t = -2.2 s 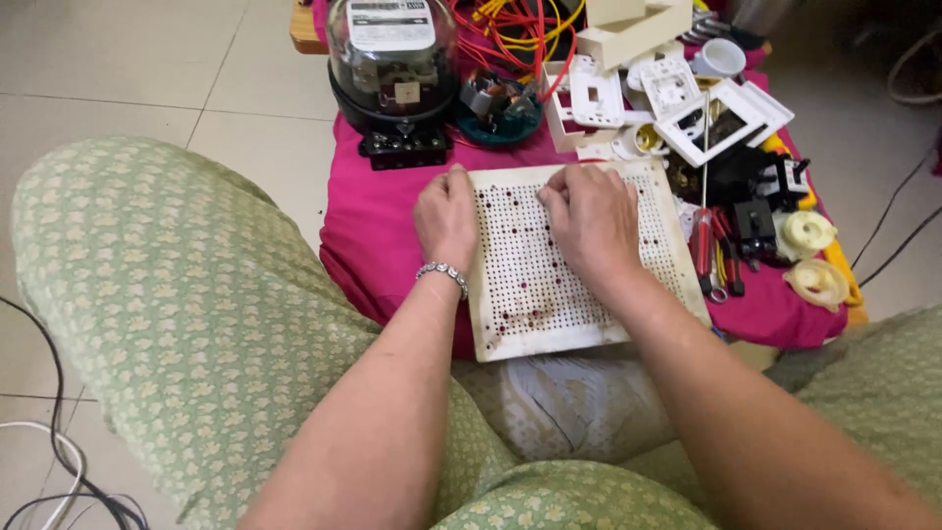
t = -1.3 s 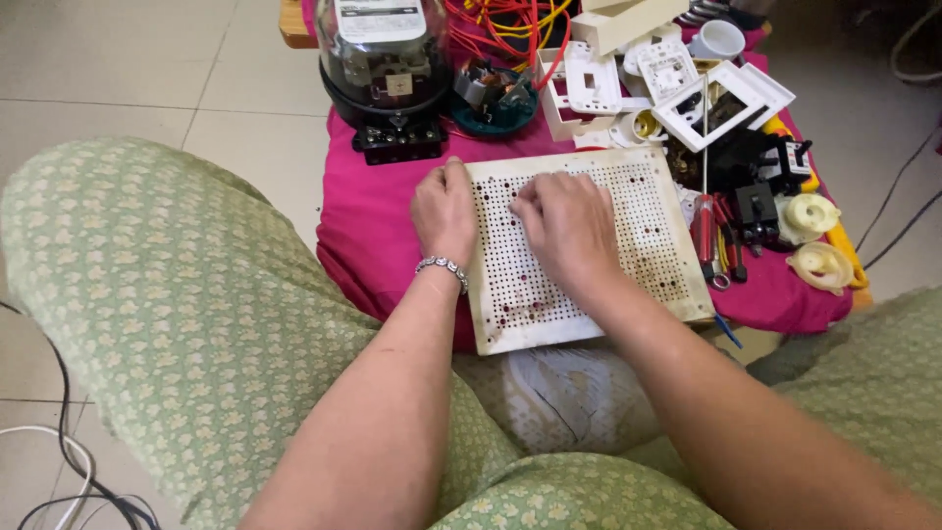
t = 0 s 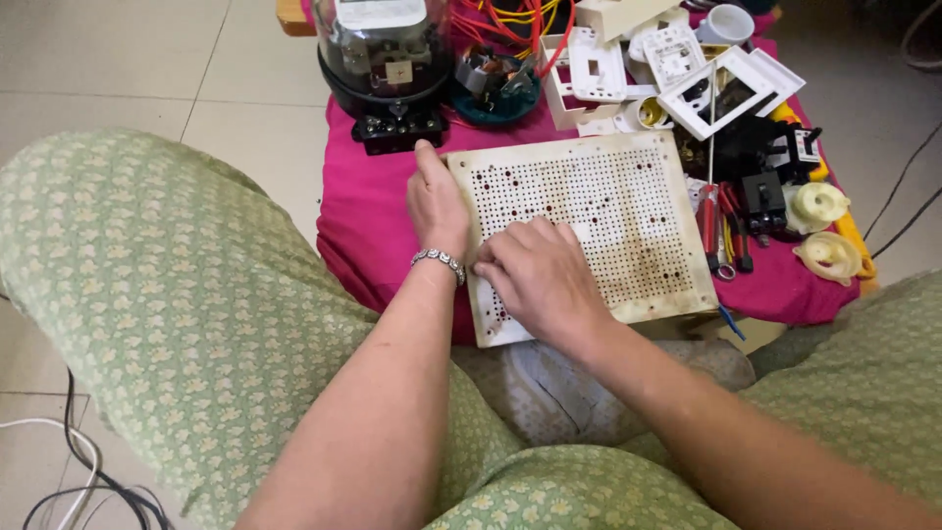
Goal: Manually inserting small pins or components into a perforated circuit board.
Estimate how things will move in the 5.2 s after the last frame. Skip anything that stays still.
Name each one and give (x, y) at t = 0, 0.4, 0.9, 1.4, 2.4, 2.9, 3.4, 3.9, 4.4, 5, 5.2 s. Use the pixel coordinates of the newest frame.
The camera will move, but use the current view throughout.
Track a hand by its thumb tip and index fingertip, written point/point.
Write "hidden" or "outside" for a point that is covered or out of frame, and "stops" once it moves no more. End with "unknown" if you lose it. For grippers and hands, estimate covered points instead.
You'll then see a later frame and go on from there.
left hand: (422, 143)/(470, 175) (418, 140)/(468, 163) (456, 160)/(471, 157) (447, 165)/(465, 165) (458, 158)/(468, 167) (460, 159)/(470, 168) (456, 162)/(467, 173) (454, 158)/(464, 169) stops
right hand: (482, 264)/(490, 259) (480, 232)/(483, 237) (467, 173)/(477, 168) (461, 187)/(469, 184) (476, 199)/(483, 198) (485, 198)/(492, 195) (484, 226)/(489, 227) (530, 229)/(530, 236) (546, 216)/(545, 231) (515, 218)/(515, 224) (587, 206)/(599, 209)

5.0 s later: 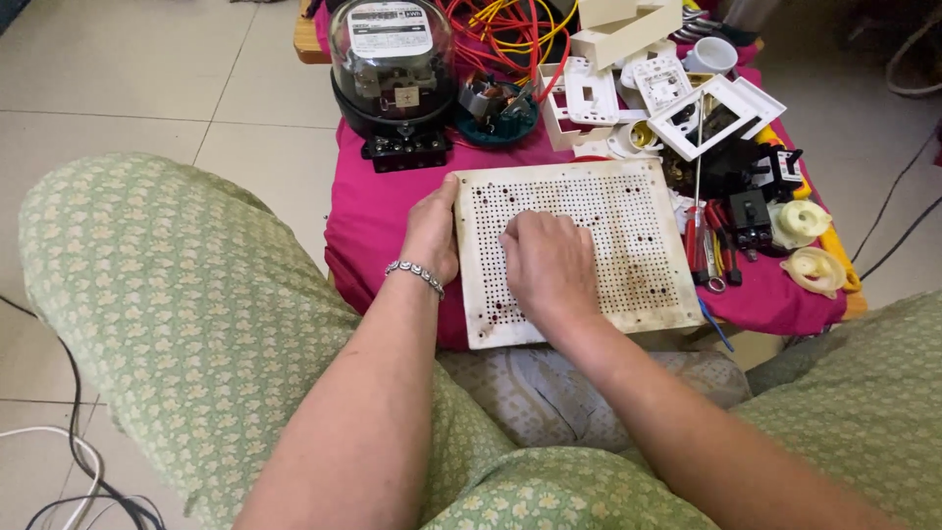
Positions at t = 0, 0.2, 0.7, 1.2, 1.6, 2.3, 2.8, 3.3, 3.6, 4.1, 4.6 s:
white perforated board: (573, 252) (570, 251) (571, 252) (571, 251) (570, 249) (569, 247) (569, 250) (567, 249) (572, 249) (567, 252) (556, 201)
left hand: (451, 174)/(462, 184) (448, 175)/(459, 184) (451, 175)/(461, 185) (448, 177)/(458, 187) (449, 174)/(459, 183) (451, 173)/(460, 183) (451, 172)/(460, 184) (447, 172)/(456, 186) (450, 174)/(459, 185) (445, 174)/(453, 189) (419, 127)/(432, 144)
right hand: (509, 232)/(509, 238) (578, 221)/(589, 224) (571, 204)/(576, 208) (608, 198)/(618, 203) (611, 222)/(620, 228) (619, 236)/(626, 238) (638, 218)/(645, 221) (612, 227)/(615, 230) (622, 210)/(630, 211) (660, 213)/(667, 216) (659, 174)/(656, 175)

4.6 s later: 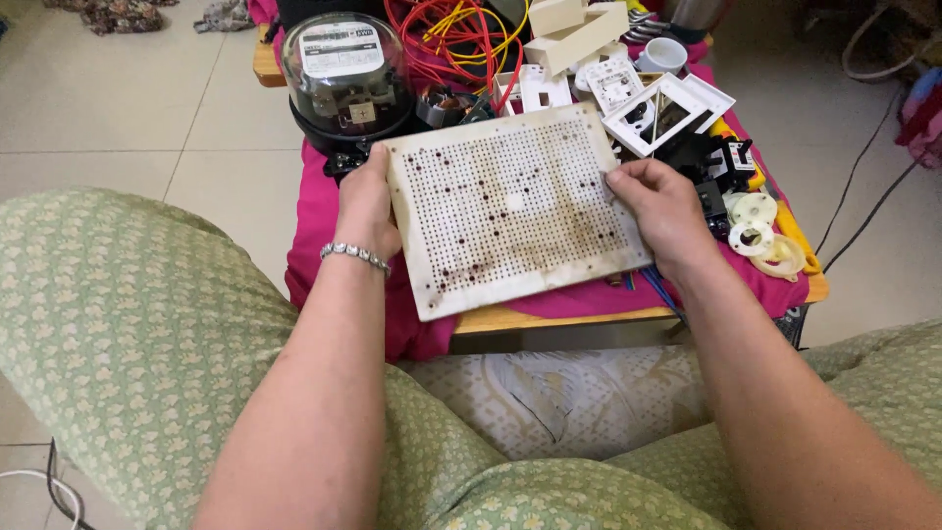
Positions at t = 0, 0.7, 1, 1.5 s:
white perforated board: (514, 209) (505, 183) (507, 190) (510, 188)
left hand: (375, 145)/(390, 161) (406, 133)/(381, 122) (410, 145)/(383, 145) (399, 158)/(398, 178)
right hand: (609, 176)/(608, 177) (597, 153)/(603, 155) (636, 143)/(638, 143) (817, 209)/(808, 211)

